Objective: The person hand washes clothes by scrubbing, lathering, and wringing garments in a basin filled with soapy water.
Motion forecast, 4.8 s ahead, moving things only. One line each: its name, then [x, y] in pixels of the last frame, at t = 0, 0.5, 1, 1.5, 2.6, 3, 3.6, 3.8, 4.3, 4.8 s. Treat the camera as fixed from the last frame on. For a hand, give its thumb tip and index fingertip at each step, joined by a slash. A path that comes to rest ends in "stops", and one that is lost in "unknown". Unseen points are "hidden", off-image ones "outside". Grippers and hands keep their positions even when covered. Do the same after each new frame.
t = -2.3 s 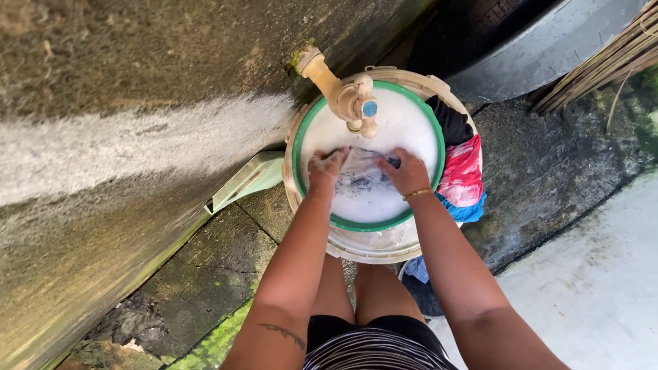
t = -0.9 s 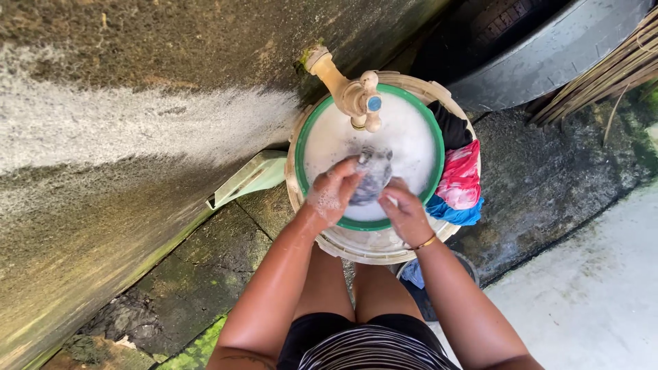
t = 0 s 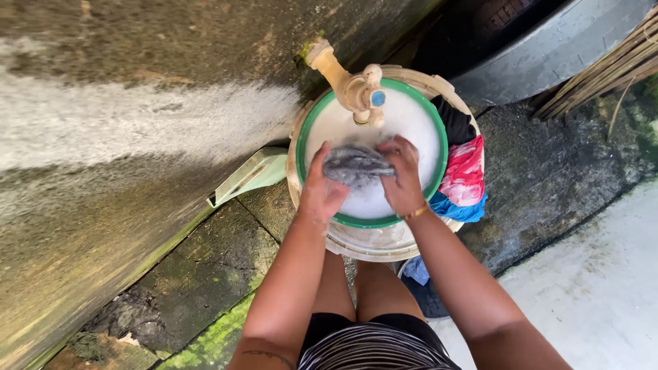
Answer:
small grey patterned garment: [356, 165] [372, 190] [376, 199] [373, 183] [385, 147] [369, 190] [386, 172] [367, 188] [388, 190] [370, 171]
left hand: [336, 146]/[351, 147] [360, 167]/[370, 170] [355, 156]/[363, 157] [352, 146]/[355, 160] [373, 148]/[386, 132] [341, 164]/[359, 159] [380, 178]/[373, 177] [354, 135]/[378, 137] [396, 178]/[401, 171] [358, 133]/[379, 136]
right hand: [378, 171]/[375, 157] [363, 185]/[372, 178] [333, 246]/[361, 236] [374, 185]/[398, 189] [390, 170]/[392, 153] [326, 245]/[345, 232] [406, 140]/[406, 140] [376, 197]/[384, 187] [411, 126]/[417, 135] [401, 180]/[401, 162]

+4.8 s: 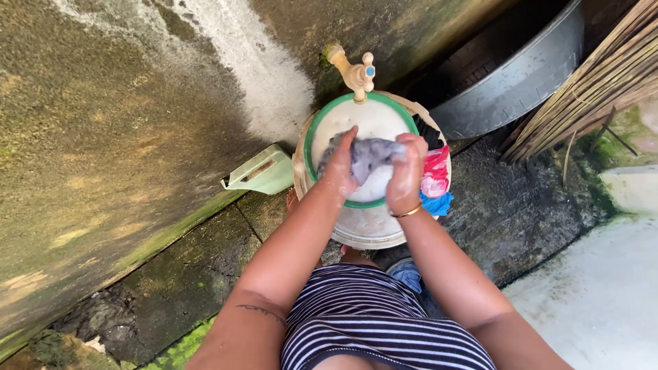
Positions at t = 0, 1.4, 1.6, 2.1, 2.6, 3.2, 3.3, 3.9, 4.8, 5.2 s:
small grey patterned garment: [366, 156] [365, 171] [367, 161] [363, 190] [363, 158] [366, 163] [366, 161] [356, 178] [349, 180] [362, 181]
left hand: [358, 128]/[374, 134] [363, 132]/[374, 140] [343, 128]/[355, 139] [371, 145]/[375, 152] [363, 174]/[354, 162] [358, 142]/[362, 133] [358, 147]/[361, 131] [339, 157]/[345, 162] [341, 155]/[350, 162] [343, 181]/[353, 181]
right hand: [391, 155]/[392, 143] [356, 155]/[368, 147] [408, 130]/[414, 150] [357, 159]/[361, 168] [374, 155]/[374, 152] [377, 183]/[382, 141] [378, 183]/[387, 143] [369, 169]/[372, 164] [359, 177]/[361, 175] [342, 182]/[350, 189]

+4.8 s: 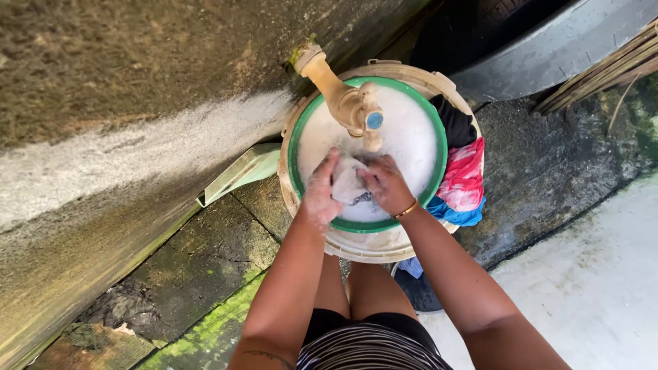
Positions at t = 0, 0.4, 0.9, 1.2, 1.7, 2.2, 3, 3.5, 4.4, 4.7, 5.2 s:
small grey patterned garment: [350, 182] [366, 180] [353, 169] [347, 170] [351, 164] [337, 166] [343, 159] [351, 173] [362, 181] [367, 174] [363, 169]
left hand: [337, 153]/[350, 155] [344, 175]/[356, 173] [324, 147]/[351, 148] [332, 154]/[350, 155] [343, 164]/[338, 153] [310, 155]/[327, 152] [278, 146]/[319, 133] [348, 173]/[356, 173] [361, 184]/[365, 183] [349, 151]/[357, 152] [347, 156]/[357, 156]
right hand: [361, 178]/[364, 173] [341, 193]/[351, 199] [358, 177]/[367, 153] [357, 184]/[366, 178] [337, 192]/[349, 190] [357, 190]/[361, 176] [384, 182]/[391, 167] [329, 223]/[347, 210] [385, 191]/[382, 184] [331, 228]/[360, 219] [356, 175]/[365, 177]

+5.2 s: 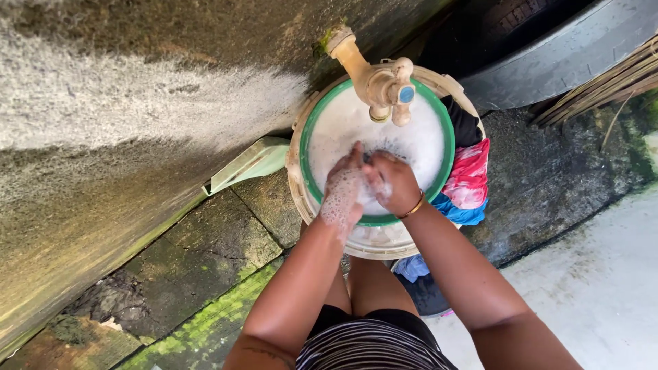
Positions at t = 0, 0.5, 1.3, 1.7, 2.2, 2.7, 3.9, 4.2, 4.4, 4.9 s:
small grey patterned garment: [370, 164] [378, 172] [384, 183] [365, 193] [375, 180] [375, 178] [370, 161] [366, 184] [376, 180] [359, 154]
left hand: [354, 150]/[363, 153] [367, 160]/[362, 166] [363, 163]/[373, 167] [348, 160]/[365, 164] [362, 159]/[374, 158] [364, 155]/[374, 159] [343, 149]/[356, 153] [347, 182]/[374, 165] [357, 165]/[375, 171] [328, 151]/[352, 131]
right hand: [363, 169]/[372, 172] [398, 140]/[400, 152] [383, 186]/[401, 169] [357, 211]/[375, 204] [371, 174]/[374, 164] [380, 191]/[390, 187] [389, 178]/[390, 149] [339, 218]/[355, 207] [386, 162]/[389, 155] [386, 187]/[389, 170]

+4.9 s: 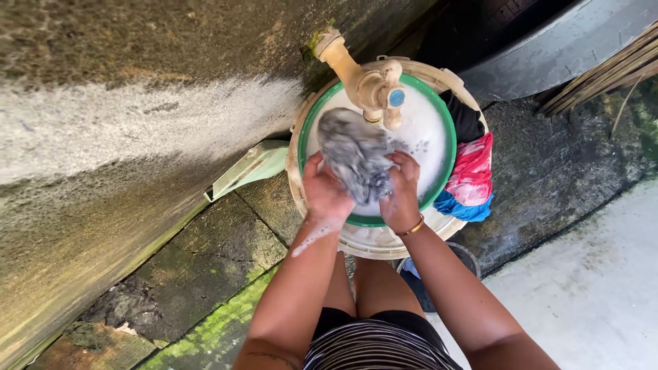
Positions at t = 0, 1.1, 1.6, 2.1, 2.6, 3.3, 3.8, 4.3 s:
small grey patterned garment: [356, 156] [374, 175] [362, 173] [360, 164] [379, 178] [381, 215] [376, 209] [350, 164]
left hand: [324, 155]/[347, 133] [351, 180]/[360, 189] [359, 173]/[366, 175] [342, 171]/[341, 159] [371, 180]/[374, 167] [367, 218]/[383, 162] [362, 193]/[376, 167] [335, 160]/[340, 156]
right hand: [385, 187]/[387, 171] [435, 151]/[416, 142] [349, 187]/[357, 197] [392, 182]/[381, 174] [401, 220]/[395, 162] [424, 215]/[430, 205] [388, 226]/[406, 176] [394, 186]/[387, 169]

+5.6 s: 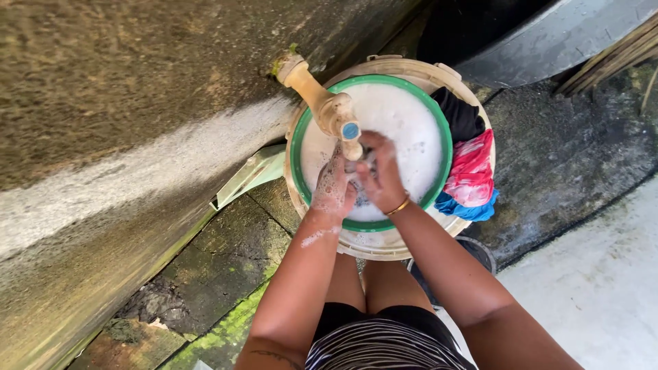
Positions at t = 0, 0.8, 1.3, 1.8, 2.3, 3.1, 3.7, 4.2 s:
small grey patterned garment: [362, 171] [368, 167] [352, 178] [371, 173] [364, 180] [357, 188] [364, 170] [377, 164]
left hand: [343, 143]/[358, 142] [350, 156]/[366, 157] [325, 153]/[350, 150] [340, 150]/[358, 149] [349, 159]/[373, 159] [339, 167]/[353, 163] [342, 156]/[346, 150] [358, 169]/[362, 161]
right hand: [359, 162]/[362, 140] [341, 199]/[349, 200] [332, 205]/[354, 199] [350, 183]/[357, 169] [318, 217]/[342, 216] [348, 202]/[361, 188] [361, 175]/[368, 159] [343, 199]/[358, 199]

